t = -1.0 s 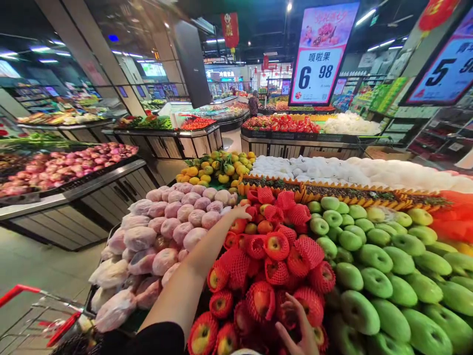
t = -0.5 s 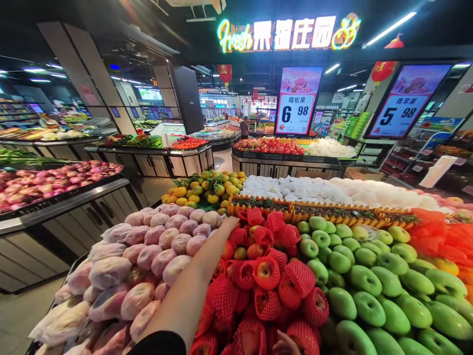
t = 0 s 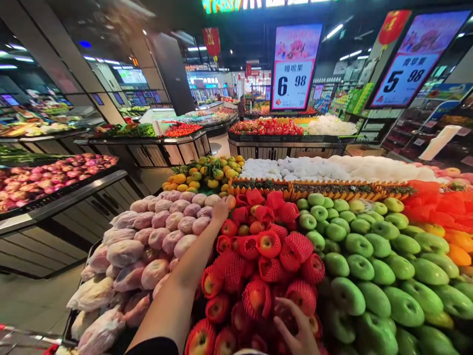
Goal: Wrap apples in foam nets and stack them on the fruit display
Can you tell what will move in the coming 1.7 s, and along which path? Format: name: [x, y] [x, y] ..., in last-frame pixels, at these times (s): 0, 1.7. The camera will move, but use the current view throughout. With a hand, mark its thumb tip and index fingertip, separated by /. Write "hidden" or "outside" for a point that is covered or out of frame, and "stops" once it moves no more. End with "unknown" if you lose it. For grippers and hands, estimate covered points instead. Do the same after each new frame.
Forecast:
red-yellow apple: [230, 202] outside
left hand: [231, 209]/[232, 198] outside/[260, 332]
right hand: [277, 319]/[275, 303] [293, 354]/[297, 326]

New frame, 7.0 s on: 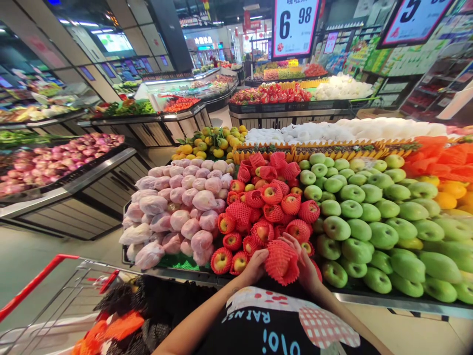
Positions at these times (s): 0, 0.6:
left hand: [268, 250]/[275, 257] [266, 241]/[263, 247]
right hand: [296, 248]/[284, 239] [285, 260]/[280, 240]

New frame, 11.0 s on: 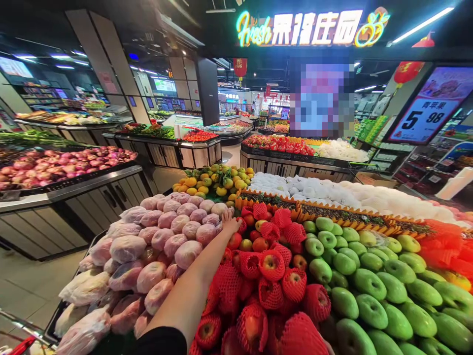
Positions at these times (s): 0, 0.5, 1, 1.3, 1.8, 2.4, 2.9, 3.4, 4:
red-yellow apple: [241, 225] [261, 253] [307, 318] [299, 323] [287, 339] [294, 339] [235, 207] [247, 209] hidden
red foam net: hidden hidden [311, 317] [301, 324] [295, 342] [297, 341] [236, 205] [248, 208] hidden
left hand: [241, 220]/[239, 218] [297, 282]/[305, 270] [305, 344]/[312, 346] [285, 336]/[296, 302] outside/[290, 314] outside/[304, 317] [243, 210]/[230, 201] [250, 217]/[244, 206] [252, 210]/[252, 207]

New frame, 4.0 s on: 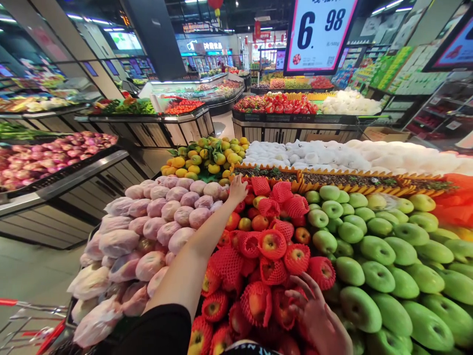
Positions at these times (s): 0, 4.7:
left hand: [247, 187]/[247, 184] outside
right hand: [325, 299]/[303, 274] outside

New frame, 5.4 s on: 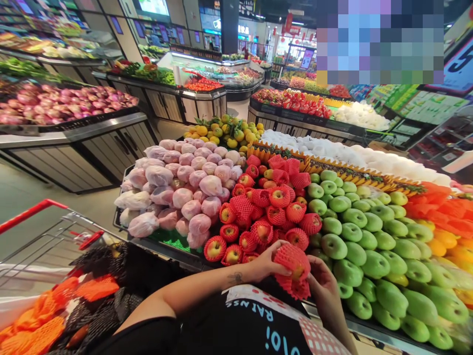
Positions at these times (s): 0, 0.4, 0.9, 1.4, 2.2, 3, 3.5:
red-yellow apple: [293, 268] [294, 267] [298, 274] [293, 270] [299, 267] [254, 176] [258, 183]
red foam net: [292, 269] [294, 267] [296, 269] [290, 266] [303, 269] [254, 175] [259, 182]
left hand: [293, 278]/[291, 249] [288, 265]/[292, 251] [294, 272]/[298, 258] [297, 266]/[293, 260] [288, 267]/[290, 239] [259, 183]/[250, 171] [256, 182]/[249, 178]
right hand: [304, 272]/[305, 260] [311, 270]/[313, 273] [309, 258]/[307, 261] [293, 277]/[289, 264] [313, 279]/[294, 269] [304, 258]/[282, 250] [305, 254]/[285, 248]

